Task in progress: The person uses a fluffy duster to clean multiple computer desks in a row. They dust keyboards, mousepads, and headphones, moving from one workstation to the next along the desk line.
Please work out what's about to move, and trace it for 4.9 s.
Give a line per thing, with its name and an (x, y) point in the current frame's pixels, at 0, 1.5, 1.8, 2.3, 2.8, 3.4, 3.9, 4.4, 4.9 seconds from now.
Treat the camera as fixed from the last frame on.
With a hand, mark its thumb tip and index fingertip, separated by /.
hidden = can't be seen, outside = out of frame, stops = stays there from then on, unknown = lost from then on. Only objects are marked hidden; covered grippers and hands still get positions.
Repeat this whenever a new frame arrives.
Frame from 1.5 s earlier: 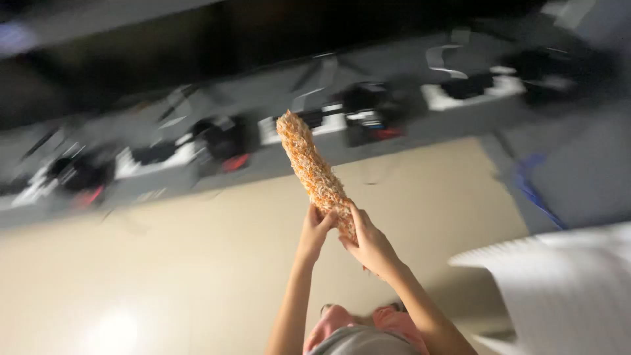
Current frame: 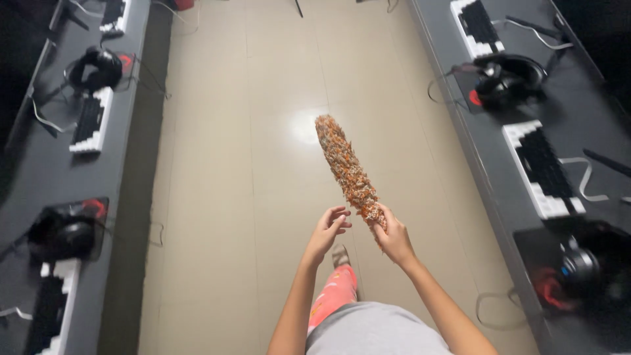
orange and white fluffy duster: (347, 170) (325, 207) (323, 172) (286, 45) (336, 6) outside outside outside outside
left hand: (342, 217)/(345, 208) (329, 265)/(332, 243) (327, 222)/(331, 207) (279, 77)/(288, 77) (271, 27)/(280, 29) (283, 25)/(288, 24) (293, 10)/(299, 8) outside outside
right hand: (375, 222)/(378, 202) (352, 270)/(359, 245) (344, 233)/(352, 214) (295, 91)/(307, 79) (311, 59)/(322, 42) (291, 54)/(299, 32) (320, 10)/outside outside (297, 16)/(308, 5)

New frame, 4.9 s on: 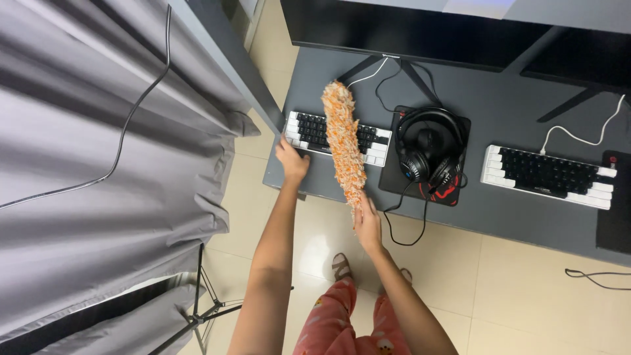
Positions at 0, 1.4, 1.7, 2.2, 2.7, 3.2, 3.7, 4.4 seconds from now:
orange and white fluffy duster: (344, 146) (379, 156) (365, 96) (344, 90) (353, 89) (342, 84) (375, 97) (348, 164)
black and white keyboard: (337, 138) (338, 114) (341, 128) (349, 127) (346, 128) (344, 126) (347, 131) (344, 133)
left hand: (308, 156)/(281, 133) (329, 146)/(328, 99) (329, 153)/(337, 107) (339, 155)/(342, 104) (335, 156)/(340, 107) (333, 153)/(337, 104) (336, 158)/(341, 109) (334, 160)/(339, 115)
right hand: (358, 207)/(361, 189) (379, 203)/(382, 189) (366, 161)/(367, 150) (348, 139)/(353, 137) (349, 127)/(348, 118) (340, 126)/(339, 114) (352, 150)/(354, 142) (355, 210)/(350, 207)

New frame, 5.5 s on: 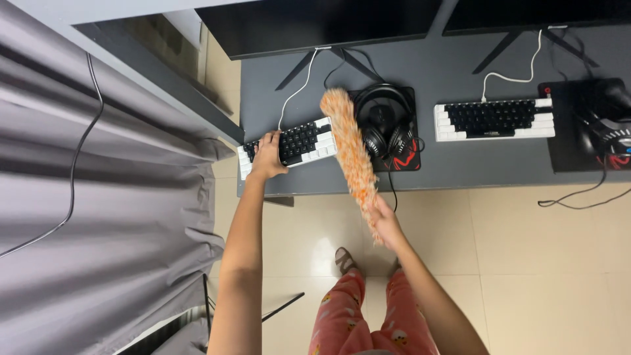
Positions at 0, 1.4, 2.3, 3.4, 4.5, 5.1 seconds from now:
orange and white fluffy duster: (352, 156) (453, 160) (395, 153) (440, 157) (393, 144) (442, 149)
black and white keyboard: (289, 148) (300, 157) stops
black gaming headphones: (384, 122) (384, 122) (280, 133) stops
black wired mouse: (382, 116) (382, 116) hidden (388, 125) (364, 163) (396, 155)
left hand: (285, 173)/(280, 131) (387, 155)/(379, 137) (290, 160)/(265, 140) (403, 142)/(392, 122) (381, 168)/(365, 166) (415, 164)/(389, 155)
right hand: (370, 203)/(370, 190) (463, 209)/(456, 200) (408, 199)/(402, 191) (458, 208)/(458, 194) (434, 191)/(426, 173) (455, 201)/(458, 186)

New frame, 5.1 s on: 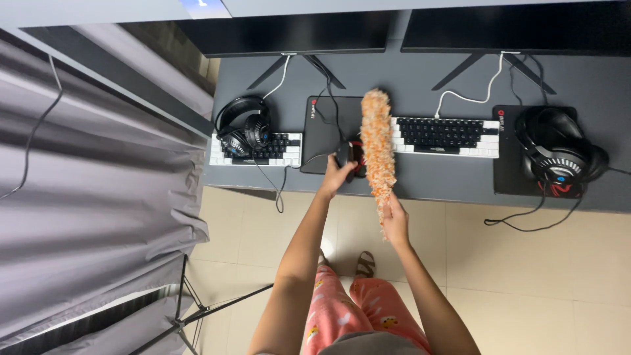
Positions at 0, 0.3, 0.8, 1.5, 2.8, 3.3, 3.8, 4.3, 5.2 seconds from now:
orange and white fluffy duster: (379, 153) (378, 150) (330, 159) (350, 145) (370, 161) (344, 148) (378, 145) (326, 159) (334, 86)
black wired mouse: (344, 155) (322, 143) (297, 139) (322, 159) (322, 150) (308, 137) (277, 135) (277, 132) (301, 122)
black mousepad with red logo: (335, 135) (335, 135) (335, 135) (335, 135) (336, 134) (336, 136) (303, 123) (300, 122) (338, 121)
left hand: (356, 165)/(338, 154) (330, 143)/(328, 147) (307, 142)/(296, 138) (333, 170)/(310, 154) (332, 150)/(319, 152) (321, 142)/(316, 139) (268, 136)/(274, 123) (270, 131)/(275, 117) (311, 129)/(307, 120)
right hand: (385, 202)/(391, 188) (384, 208)/(388, 193) (365, 198)/(362, 194) (365, 198)/(368, 182) (380, 215)/(383, 199) (378, 197)/(372, 178) (373, 200)/(373, 180) (340, 162)/(335, 157) (363, 130)/(369, 123)

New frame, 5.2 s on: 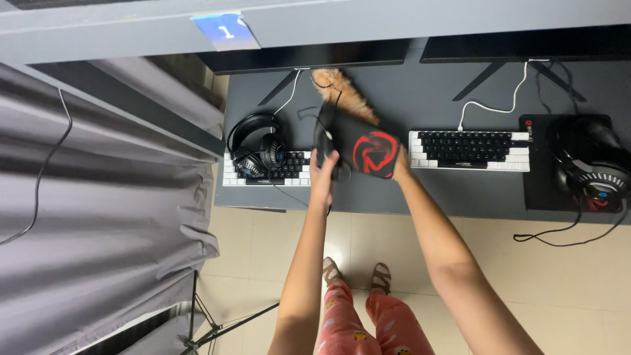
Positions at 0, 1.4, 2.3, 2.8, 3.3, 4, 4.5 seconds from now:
orange and white fluffy duster: (351, 102) (400, 131) (363, 124) (391, 163) (514, 179) (525, 210) (450, 212)
black wired mouse: (323, 146) (348, 136) (344, 176) (355, 161) (357, 170) stops
black mousepad with red logo: (359, 141) (363, 124) (344, 144) stops
left hand: (335, 154)/(328, 143) (364, 147)/(349, 128) (359, 185)/(333, 173) (365, 169)/(341, 153) (433, 182)/(418, 154) (449, 175)/(448, 126) (449, 173)/(418, 142)
right hand: (383, 146)/(389, 138) (404, 180)/(409, 164) (391, 172)/(391, 155) (413, 224)/(412, 202) (480, 240)/(490, 224) (501, 272)/(514, 259) (472, 268)/(474, 248)

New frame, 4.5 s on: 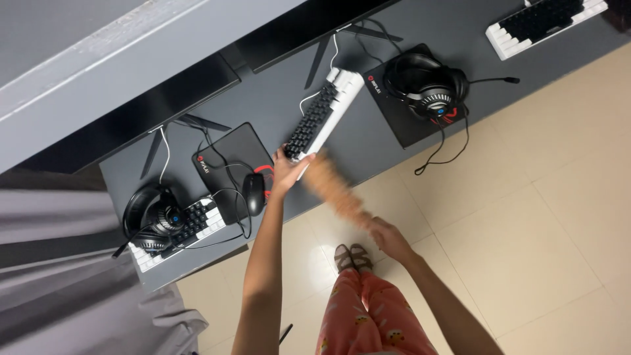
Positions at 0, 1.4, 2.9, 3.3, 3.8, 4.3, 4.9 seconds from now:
orange and white fluffy duster: (335, 189) (286, 86) (407, 174) (487, 128) (554, 52) (470, 78) (463, 83)
black and white keyboard: (320, 120) (313, 120) (323, 139) stops
black gaming headphones: (426, 86) (426, 86) (426, 86) (426, 86) (428, 76) (336, 100) (327, 113)
left hand: (314, 159)/(281, 144) (308, 163)/(274, 143) (322, 175)/(285, 151) (404, 135)/(365, 115) (460, 102)/(421, 83) (359, 120)/(322, 122) (408, 131)/(399, 120)
right hand: (374, 226)/(368, 209) (336, 127)/(335, 126) (428, 226)/(429, 209) (500, 208)/(504, 190) (574, 126)/(571, 108) (505, 129)/(499, 114) (487, 131)/(484, 116)

